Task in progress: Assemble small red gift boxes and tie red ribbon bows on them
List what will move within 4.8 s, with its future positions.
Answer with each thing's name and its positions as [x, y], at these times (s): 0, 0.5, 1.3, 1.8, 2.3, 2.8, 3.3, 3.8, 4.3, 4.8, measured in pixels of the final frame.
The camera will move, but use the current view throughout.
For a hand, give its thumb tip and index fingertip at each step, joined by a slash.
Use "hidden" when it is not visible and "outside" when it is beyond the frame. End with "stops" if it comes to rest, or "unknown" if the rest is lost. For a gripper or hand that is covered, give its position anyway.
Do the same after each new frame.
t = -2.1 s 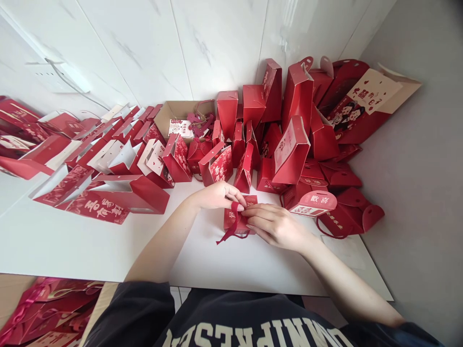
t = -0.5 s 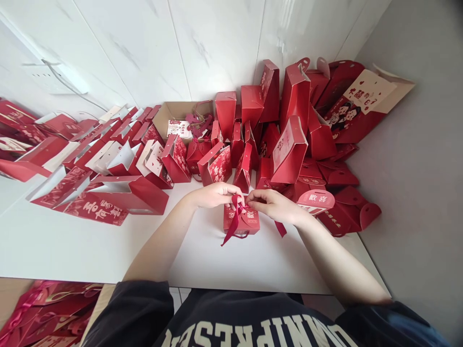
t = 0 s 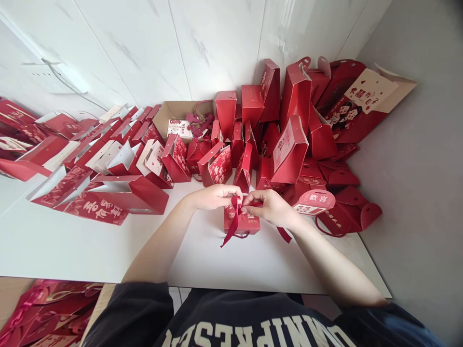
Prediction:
red satin ribbon: [238, 209] [236, 203] [237, 200] [236, 200] [237, 202] [237, 199] [237, 201] [239, 204] stops
left hand: [241, 202]/[240, 206] [230, 180]/[230, 199] [238, 215]/[231, 206] [240, 212]/[230, 203] [243, 212]/[238, 199] [245, 212]/[242, 197] [237, 207]/[232, 201] [237, 203]/[244, 200] [237, 205]/[233, 199] [239, 210]/[236, 203]
right hand: [244, 210]/[244, 210] [242, 211]/[245, 213] [237, 207]/[239, 208] [238, 206]/[240, 207] [238, 206]/[240, 206] [238, 207]/[239, 207] [238, 207]/[239, 206] [243, 200]/[240, 198] [241, 204]/[239, 197] [243, 205]/[245, 202]

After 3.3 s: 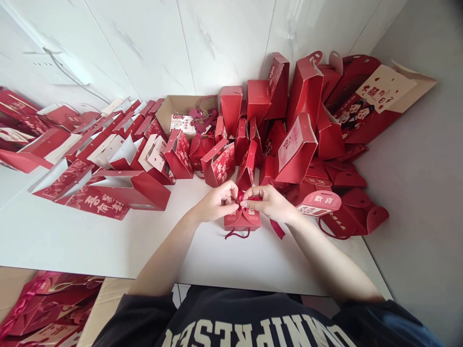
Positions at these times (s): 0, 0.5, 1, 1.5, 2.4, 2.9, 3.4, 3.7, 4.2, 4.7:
red satin ribbon: [240, 200] [243, 203] [241, 200] [244, 202] [244, 202] [246, 203] [246, 203] [247, 204] [244, 204] [247, 208]
left hand: [240, 206]/[235, 199] [240, 201]/[247, 198] [240, 204]/[236, 197] [242, 209]/[239, 202] [248, 200]/[244, 202] [247, 201]/[243, 202] [246, 201]/[242, 201] [247, 201]/[247, 201] [247, 200]/[242, 201] [248, 201]/[249, 206]
right hand: [241, 206]/[242, 205] [247, 199]/[243, 197] [245, 203]/[242, 195] [247, 204]/[248, 201] [251, 200]/[250, 199] [253, 207]/[246, 203] [257, 204]/[247, 200] [257, 207]/[251, 203] [250, 223]/[247, 223] [263, 215]/[257, 213]

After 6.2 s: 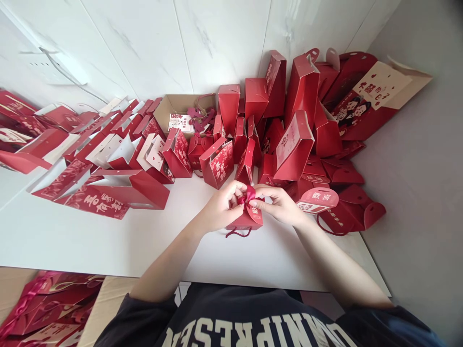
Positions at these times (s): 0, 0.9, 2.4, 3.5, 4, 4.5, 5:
red satin ribbon: [247, 198] [247, 197] [254, 147] [258, 156] [265, 153] [262, 154] [257, 159]
left hand: [244, 206]/[249, 194] [245, 203]/[245, 202] [258, 158]/[264, 169] [255, 212]/[249, 205] [243, 199]/[251, 203] [243, 202]/[249, 196] [256, 211]/[255, 198]
right hand: [251, 203]/[248, 204] [247, 199]/[248, 200] [257, 136]/[255, 141] [266, 136]/[268, 140] [272, 136]/[272, 141] [267, 138]/[268, 140] [258, 137]/[260, 139]

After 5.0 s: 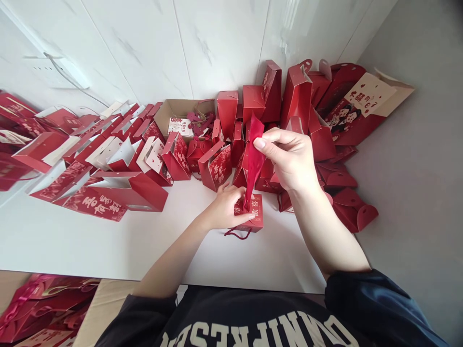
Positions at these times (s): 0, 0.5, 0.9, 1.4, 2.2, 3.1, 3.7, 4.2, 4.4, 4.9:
red satin ribbon: [253, 162] [252, 162] [251, 169] [271, 178] [247, 203] [243, 201] [240, 199] [239, 206] [244, 219] [244, 218]
left hand: [253, 212]/[253, 201] [257, 200]/[254, 204] [251, 196]/[251, 206] [247, 195]/[249, 207] [246, 193]/[251, 204] [244, 191]/[253, 199] [241, 190]/[248, 201] [246, 205]/[247, 207] [243, 206]/[246, 208] [240, 205]/[243, 209]
right hand: [254, 142]/[256, 143] [253, 139]/[255, 140] [259, 138]/[249, 137] [294, 160]/[304, 140] [253, 207]/[254, 208] [259, 206]/[257, 211] [250, 224]/[247, 227] [244, 234]/[246, 225] [247, 231]/[245, 224] [251, 226]/[246, 224]

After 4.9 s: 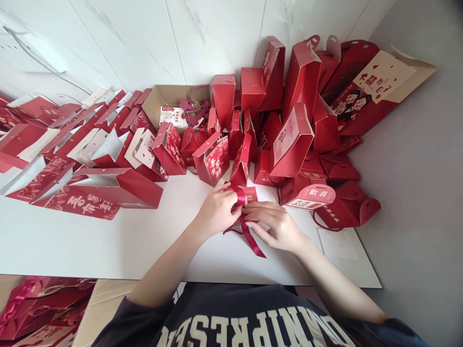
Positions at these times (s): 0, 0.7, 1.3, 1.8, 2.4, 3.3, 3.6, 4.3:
red satin ribbon: [243, 216] [241, 210] [238, 211] [236, 213] [232, 212] stops
left hand: [239, 202]/[242, 206] [233, 204]/[239, 206] [235, 201]/[238, 201] [234, 202]/[230, 209] [237, 204]/[235, 207] stops
right hand: [250, 224]/[245, 222] [250, 203]/[243, 201] [246, 203]/[242, 204] [244, 203]/[238, 206] [248, 204]/[242, 202] [246, 206]/[244, 206] [248, 207]/[243, 205] [246, 201]/[249, 204]

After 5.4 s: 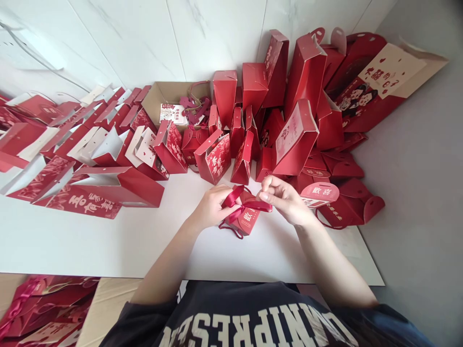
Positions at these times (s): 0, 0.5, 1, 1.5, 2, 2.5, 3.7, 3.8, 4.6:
red satin ribbon: [245, 200] [254, 205] [240, 198] [239, 203] [237, 204] [230, 206] [236, 202] stops
left hand: [240, 204]/[238, 205] [239, 204]/[237, 203] [241, 204]/[234, 204] [231, 204]/[231, 205] [217, 198]/[217, 208] [193, 182]/[199, 210] [227, 199]/[212, 209] [229, 199]/[217, 209] [228, 202]/[215, 212]
right hand: [261, 194]/[265, 195] [280, 202]/[276, 204] [252, 203]/[255, 206] [251, 201]/[250, 200] [253, 201]/[251, 200] [250, 202]/[250, 200] [247, 201]/[250, 206] [246, 201]/[251, 206] [252, 195]/[259, 204]

